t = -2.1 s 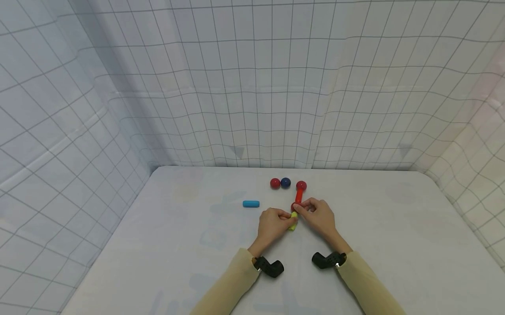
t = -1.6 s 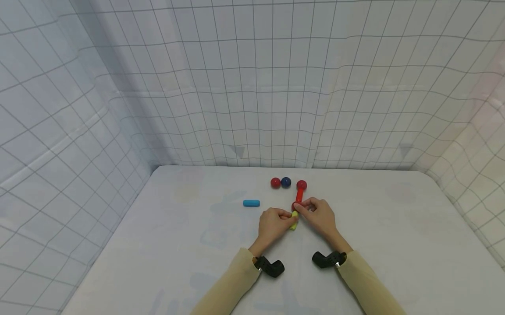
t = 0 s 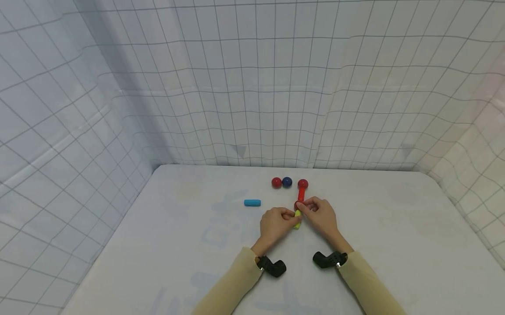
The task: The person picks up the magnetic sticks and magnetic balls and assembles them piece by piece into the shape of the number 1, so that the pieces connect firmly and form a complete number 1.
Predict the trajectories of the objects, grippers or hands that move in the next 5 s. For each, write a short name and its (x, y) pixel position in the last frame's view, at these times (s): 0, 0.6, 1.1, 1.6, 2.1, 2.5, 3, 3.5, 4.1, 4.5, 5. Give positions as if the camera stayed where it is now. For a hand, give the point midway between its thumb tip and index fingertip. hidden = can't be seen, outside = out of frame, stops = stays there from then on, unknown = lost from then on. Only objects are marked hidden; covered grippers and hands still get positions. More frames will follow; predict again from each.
red magnetic ball: (276, 183) (276, 183) (276, 183) (276, 183) (276, 183) (276, 183) (278, 183) (277, 184) (275, 186) (277, 190) (280, 198)
left hand: (289, 216) (288, 216) (285, 215) (277, 197) (273, 184) (274, 180) (272, 180) (271, 182) (269, 185) (269, 189) (272, 196)

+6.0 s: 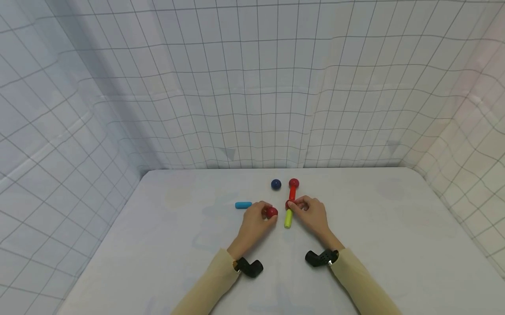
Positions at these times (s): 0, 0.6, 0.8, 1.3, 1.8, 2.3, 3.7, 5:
red magnetic ball: (272, 213) (274, 220) (275, 221) (275, 222) (276, 224) (277, 224) (281, 227) (284, 230)
left hand: (266, 212) (267, 219) (267, 221) (268, 222) (269, 224) (269, 224) (273, 228) (277, 232)

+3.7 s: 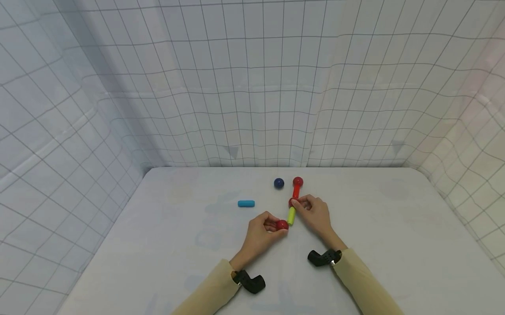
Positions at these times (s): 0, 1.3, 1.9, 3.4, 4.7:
left hand: (274, 226) (279, 230) (280, 230) (283, 228) (272, 213)

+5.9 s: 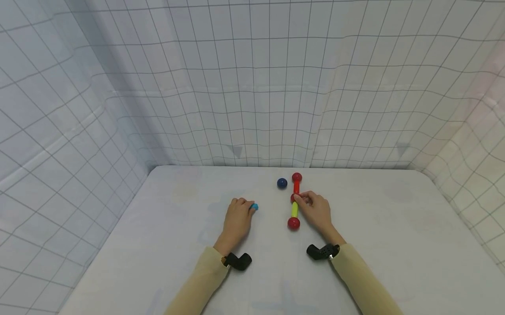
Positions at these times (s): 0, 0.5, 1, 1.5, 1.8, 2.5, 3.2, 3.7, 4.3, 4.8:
light blue magnetic stick: (254, 207) (256, 213) (261, 220) (269, 222) (272, 224) (279, 227) (283, 231) (286, 233) stops
left hand: (246, 206) (249, 214) (255, 221) (262, 224) (265, 224) (273, 229) (276, 232) (279, 235) stops

